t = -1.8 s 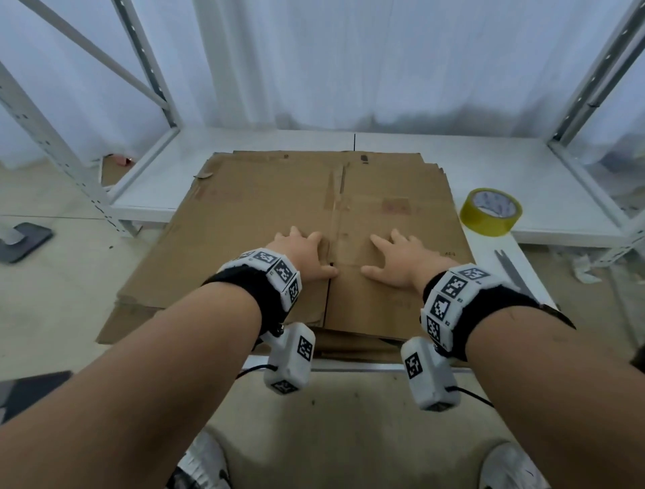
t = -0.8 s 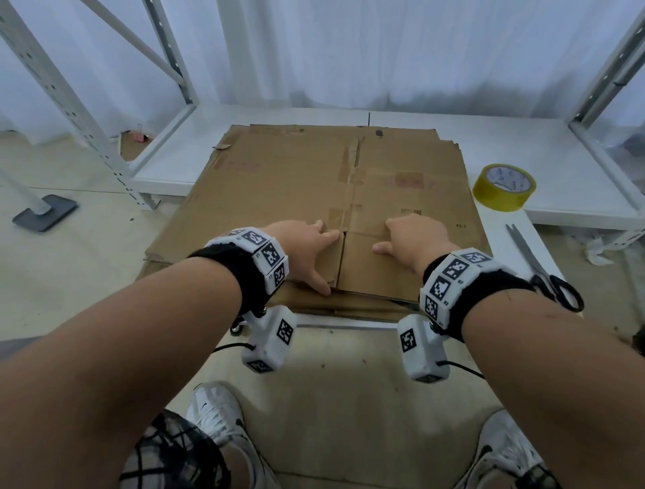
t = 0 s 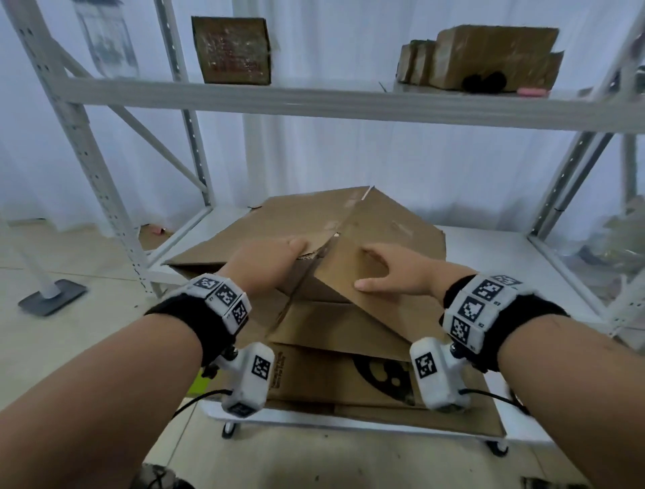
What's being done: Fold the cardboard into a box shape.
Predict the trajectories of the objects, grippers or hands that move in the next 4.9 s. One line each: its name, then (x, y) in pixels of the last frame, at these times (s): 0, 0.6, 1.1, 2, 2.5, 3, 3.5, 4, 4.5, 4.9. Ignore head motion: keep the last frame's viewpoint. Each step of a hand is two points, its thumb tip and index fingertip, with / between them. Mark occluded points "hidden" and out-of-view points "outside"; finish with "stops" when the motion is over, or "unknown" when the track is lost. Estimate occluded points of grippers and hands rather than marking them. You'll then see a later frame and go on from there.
brown cardboard box: (333, 257) (332, 256) (334, 238) (344, 262) (309, 100) (307, 216) (306, 218) (327, 210) (340, 230) (351, 247)
left hand: (287, 251)/(300, 245) (278, 221)/(291, 205) (292, 183)/(309, 155) (280, 314)/(293, 286) (338, 178)/(315, 102) (339, 195)/(315, 142) (326, 149)/(298, 86) (317, 138)/(307, 130) (286, 148)/(281, 155) (295, 133)/(285, 137)
right hand: (354, 283)/(364, 247) (371, 241)/(409, 233) (389, 200)/(421, 212) (424, 265)/(427, 259) (462, 194)/(465, 182) (418, 210)/(418, 194) (429, 223)/(431, 204) (442, 103)/(479, 72) (410, 125)/(431, 105) (403, 139)/(444, 151)

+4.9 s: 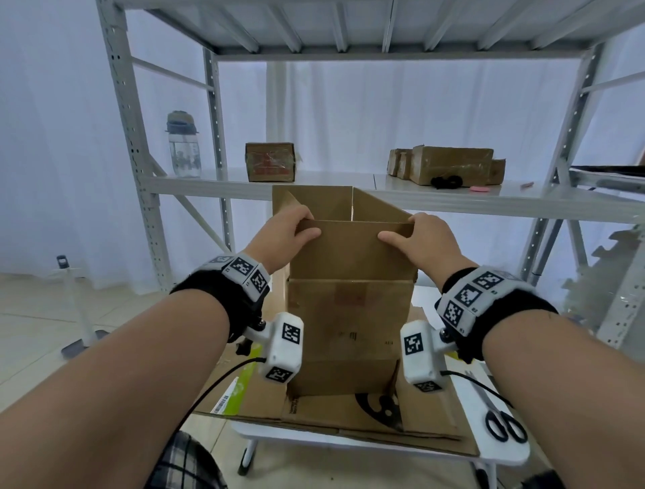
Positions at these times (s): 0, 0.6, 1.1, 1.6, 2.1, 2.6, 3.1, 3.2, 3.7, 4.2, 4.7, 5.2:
brown cardboard box: (350, 292) (348, 293) (346, 300) (341, 297) (342, 300) (341, 297) (342, 299) (341, 301) (343, 297) (334, 293) (322, 301) (317, 308)
left hand: (318, 227)/(312, 229) (328, 232)/(309, 222) (305, 240)/(280, 222) (306, 254)/(289, 211) (314, 273)/(305, 263) (296, 259)/(280, 218) (284, 260)/(282, 224) (280, 265)/(279, 228) (292, 267)/(279, 229) (289, 265)/(271, 233) (303, 267)/(241, 226) (361, 288)/(334, 272)
right hand: (377, 230)/(404, 235) (379, 245)/(408, 230) (384, 261)/(414, 244) (368, 269)/(372, 230) (357, 284)/(357, 267) (357, 282)/(357, 279) (351, 277)/(363, 282) (351, 279)/(361, 283) (395, 251)/(394, 226) (397, 243)/(401, 217) (368, 242)/(372, 211) (378, 243)/(382, 239)

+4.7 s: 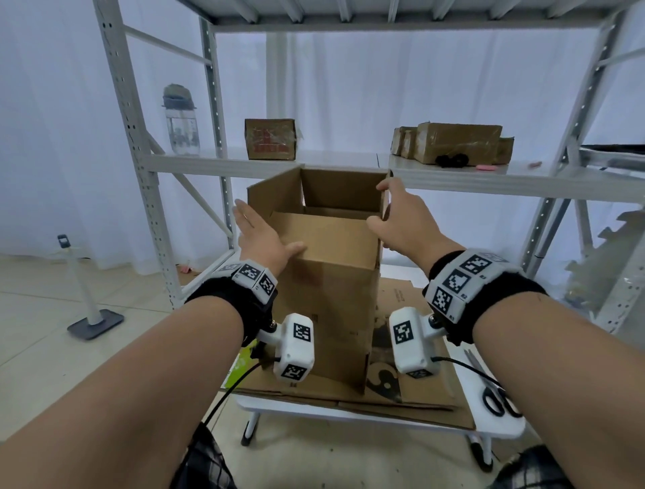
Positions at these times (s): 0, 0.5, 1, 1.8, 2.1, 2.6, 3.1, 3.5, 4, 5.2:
brown cardboard box: (322, 277) (317, 284) (319, 280) (337, 263) (339, 263) (339, 264) (328, 274) (324, 289) (327, 287) (336, 272)
left hand: (304, 244)/(240, 201) (362, 264)/(335, 248) (299, 255)/(286, 272) (304, 228)/(288, 208) (290, 229)/(282, 222) (307, 216)/(304, 215) (306, 226)/(318, 228) (306, 239)/(296, 251) (295, 244)/(262, 213) (310, 197)/(297, 179)
right hand: (370, 218)/(375, 185) (381, 218)/(384, 214) (356, 214)/(348, 207) (368, 223)/(378, 203) (383, 232)/(403, 184) (379, 223)/(393, 227) (397, 179)/(387, 195) (354, 254)/(360, 254) (357, 263)/(358, 256) (396, 218)/(395, 235)

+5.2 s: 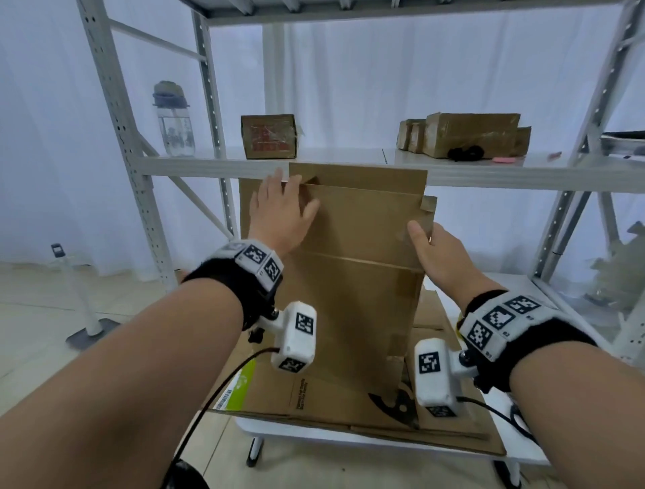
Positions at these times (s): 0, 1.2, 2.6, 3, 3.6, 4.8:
left hand: (313, 199)/(298, 178) (318, 240)/(309, 238) (321, 243)/(311, 199) (318, 236)/(292, 191) (272, 243)/(272, 254) (420, 242)/(407, 232)
right hand: (412, 220)/(411, 239) (398, 244)/(404, 254) (350, 239)/(339, 173) (353, 225)/(350, 219) (374, 240)/(393, 232) (429, 232)/(393, 264)

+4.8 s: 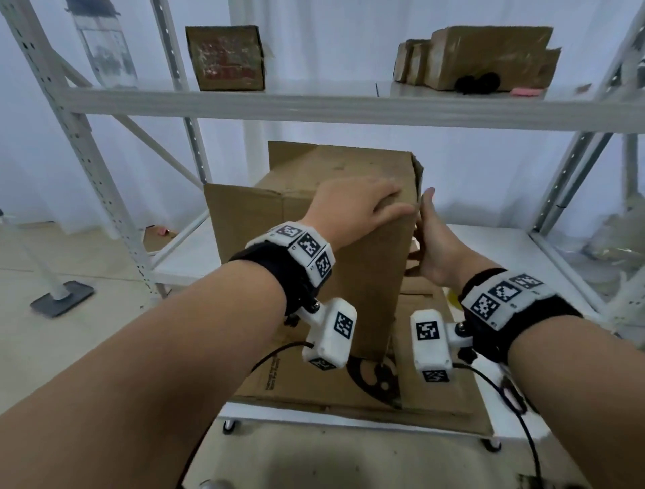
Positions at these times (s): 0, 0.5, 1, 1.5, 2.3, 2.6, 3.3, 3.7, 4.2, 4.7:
brown cardboard box: (333, 247) (333, 253) (331, 250) (293, 229) (326, 240) (339, 245) (331, 252) (352, 245) (330, 264) (339, 259)
left hand: (413, 204)/(397, 188) (317, 215)/(282, 173) (300, 199)/(270, 206) (316, 175)/(280, 180) (427, 243)/(427, 221) (358, 214)/(358, 167) (244, 222)/(240, 216) (281, 231)/(281, 234) (322, 261)/(342, 260) (272, 224)/(256, 208)
right hand: (427, 188)/(379, 228) (394, 190)/(386, 211) (397, 191)/(381, 207) (388, 208)/(370, 214) (427, 221)/(410, 207) (403, 236)/(399, 229) (397, 238)/(402, 233) (393, 223)/(439, 229) (359, 239)/(393, 211) (415, 242)/(411, 249)

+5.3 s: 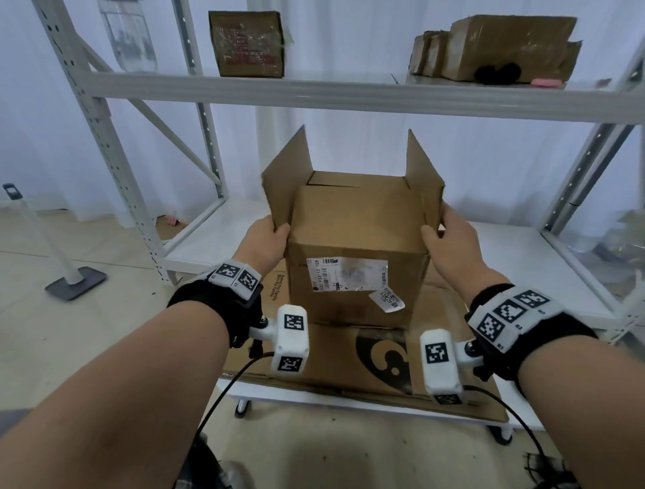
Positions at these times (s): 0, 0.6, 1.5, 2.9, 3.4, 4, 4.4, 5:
brown cardboard box: (358, 240) (362, 244) (354, 249) (338, 227) (339, 219) (343, 226) (350, 231) (377, 232)
left hand: (288, 225)/(290, 235) (307, 225)/(298, 204) (318, 218)/(318, 215) (303, 189)/(304, 184) (271, 186)/(285, 190) (282, 194)/(296, 216) (280, 208)/(295, 230) (331, 228)/(310, 245)
right hand: (427, 224)/(421, 204) (432, 238)/(434, 197) (386, 218)/(378, 233) (375, 203)/(390, 207) (394, 186)/(400, 180) (392, 194)/(396, 189) (383, 212)/(390, 209) (444, 244)/(437, 237)

